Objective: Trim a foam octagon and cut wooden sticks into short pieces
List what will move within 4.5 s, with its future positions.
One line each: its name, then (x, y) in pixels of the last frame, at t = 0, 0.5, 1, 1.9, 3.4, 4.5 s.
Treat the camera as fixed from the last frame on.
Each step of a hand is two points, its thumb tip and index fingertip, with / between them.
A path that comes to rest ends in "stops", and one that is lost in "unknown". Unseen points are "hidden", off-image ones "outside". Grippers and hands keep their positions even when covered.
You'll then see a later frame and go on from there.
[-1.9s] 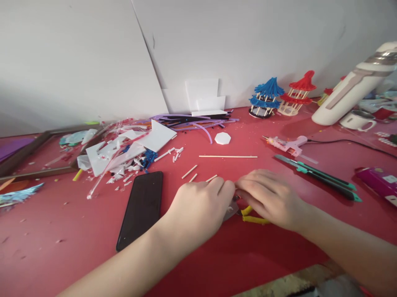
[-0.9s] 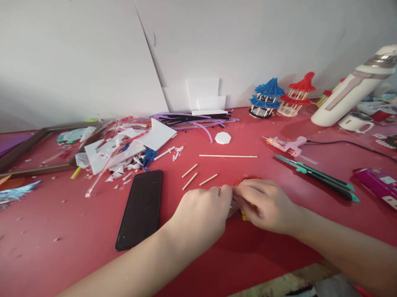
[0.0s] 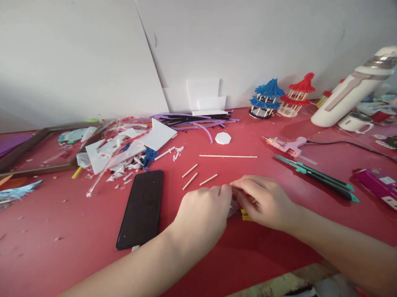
short wooden stick piece: (208, 179) (208, 179) (211, 181) (217, 185) (222, 184) hidden
left hand: (221, 204)/(219, 208) (223, 199)/(222, 210) (214, 182)/(214, 192) (224, 186)/(228, 185) (217, 187)/(226, 188) (217, 192)/(224, 185)
right hand: (239, 192)/(232, 192) (237, 187)/(233, 192) (237, 189)/(236, 196) (240, 183)/(231, 183) (231, 187)/(232, 188) (229, 189)/(225, 187)

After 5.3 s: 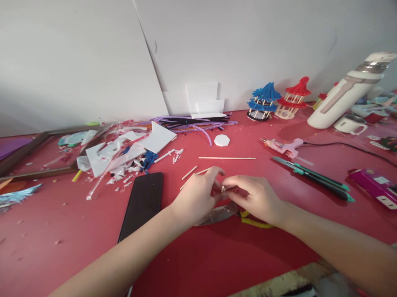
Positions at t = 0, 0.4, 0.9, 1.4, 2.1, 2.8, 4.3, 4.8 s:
red and yellow scissors: (234, 210) (234, 210) (234, 210) (234, 210) (234, 210) (234, 210) (263, 189) (260, 188)
left hand: (220, 194)/(225, 178) (224, 194)/(226, 179) (221, 196)/(224, 181) (224, 196)/(225, 186) (223, 195)/(224, 189) (222, 195)/(222, 188) (219, 196)/(223, 179) (223, 196)/(224, 178)
right hand: (229, 191)/(223, 189) (231, 189)/(225, 190) (229, 191)/(223, 186) (228, 192)/(226, 186) (228, 191)/(223, 190) (229, 192)/(223, 186) (265, 196)/(281, 185) (266, 192)/(280, 185)

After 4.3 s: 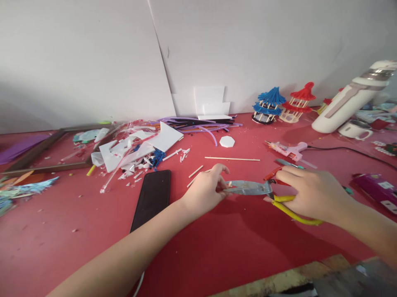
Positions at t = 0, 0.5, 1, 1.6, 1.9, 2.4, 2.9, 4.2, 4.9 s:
red and yellow scissors: (267, 189) (264, 188) (264, 190) (290, 147) (266, 149) (255, 165) (250, 176) (253, 180) (255, 185)
medium wooden stick: (230, 185) (228, 185) (229, 185) (266, 120) (242, 122) (227, 146) (229, 165) (239, 177) (243, 178)
left hand: (224, 194)/(228, 178) (228, 194)/(229, 177) (226, 193)/(228, 178) (216, 183)/(220, 179) (210, 181)/(221, 170) (214, 162)/(220, 157) (219, 172)/(227, 175) (219, 185)/(238, 188) (220, 187)/(241, 191)
right hand: (269, 195)/(285, 186) (270, 192)/(284, 186) (272, 193)/(283, 191) (274, 160)/(285, 163) (254, 161)/(270, 168) (247, 178)/(265, 177) (244, 188)/(253, 179) (247, 196)/(255, 182) (248, 192)/(261, 185)

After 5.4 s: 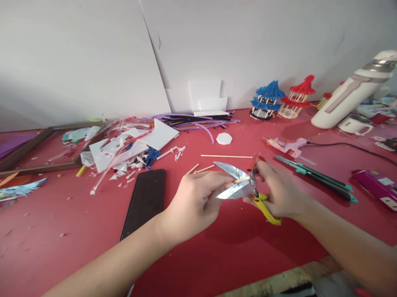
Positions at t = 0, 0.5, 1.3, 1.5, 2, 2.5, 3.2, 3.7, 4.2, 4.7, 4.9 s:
red and yellow scissors: (252, 184) (253, 184) (251, 181) (252, 183) (250, 180) (251, 181) (249, 173) (231, 200) (235, 202) stops
medium wooden stick: (238, 181) (239, 181) (237, 179) (238, 181) (236, 175) (237, 180) (194, 138) (222, 165) (233, 186) hidden hidden
left hand: (217, 188)/(233, 193) (214, 192)/(233, 200) (213, 191)/(235, 188) (212, 193)/(236, 192) (217, 186)/(236, 185) (211, 193)/(235, 201) (197, 145)/(205, 157) (210, 172)/(211, 179) (215, 198)/(218, 206) (213, 201)/(219, 206) (214, 202)/(220, 206)
right hand: (244, 194)/(254, 180) (253, 189)/(263, 185) (248, 190)/(256, 181) (250, 189)/(260, 183) (249, 188)/(263, 184) (246, 188)/(260, 181) (243, 190)/(253, 177) (252, 199)/(240, 189) (239, 197)/(239, 204) stops

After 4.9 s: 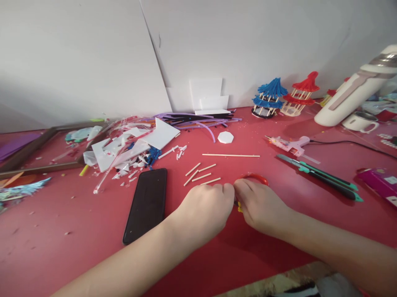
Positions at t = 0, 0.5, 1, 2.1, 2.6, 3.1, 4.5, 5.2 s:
long wooden stick: (231, 155) (231, 155) (231, 155) (231, 155) (228, 155) (237, 145) (207, 146) (212, 147)
left hand: (216, 201)/(221, 205) (220, 191)/(220, 197) (227, 201)/(221, 212) (206, 160)/(205, 167) (205, 164)/(207, 172) (208, 160)/(207, 165) (215, 167)/(213, 167) (215, 171)/(216, 172)
right hand: (244, 196)/(239, 202) (241, 182)/(241, 190) (182, 147)/(194, 153) (215, 179)/(215, 181) (231, 158)/(221, 152) (242, 150)/(237, 148) (218, 171)/(217, 171) (218, 175)/(215, 175)

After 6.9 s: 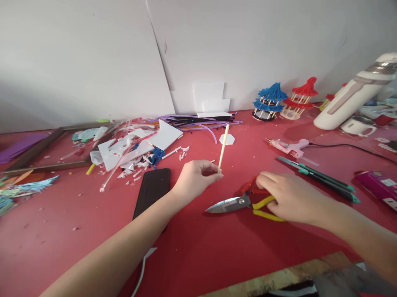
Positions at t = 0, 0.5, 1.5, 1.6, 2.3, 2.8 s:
red and yellow scissors: (247, 200) (263, 174) (255, 172) (255, 173) (275, 153) (254, 161)
long wooden stick: (223, 148) (220, 150) (222, 151) (223, 153) (275, 91) (240, 114)
left hand: (221, 176)/(219, 177) (221, 178)/(219, 178) (220, 179)/(219, 179) (219, 179)/(218, 179) (219, 176)/(218, 177) (220, 186)/(218, 180)
right hand: (275, 197)/(267, 194) (264, 185)/(285, 173) (255, 179)/(269, 168) (255, 181)/(269, 170) (264, 164)/(279, 164) (243, 172)/(265, 171)

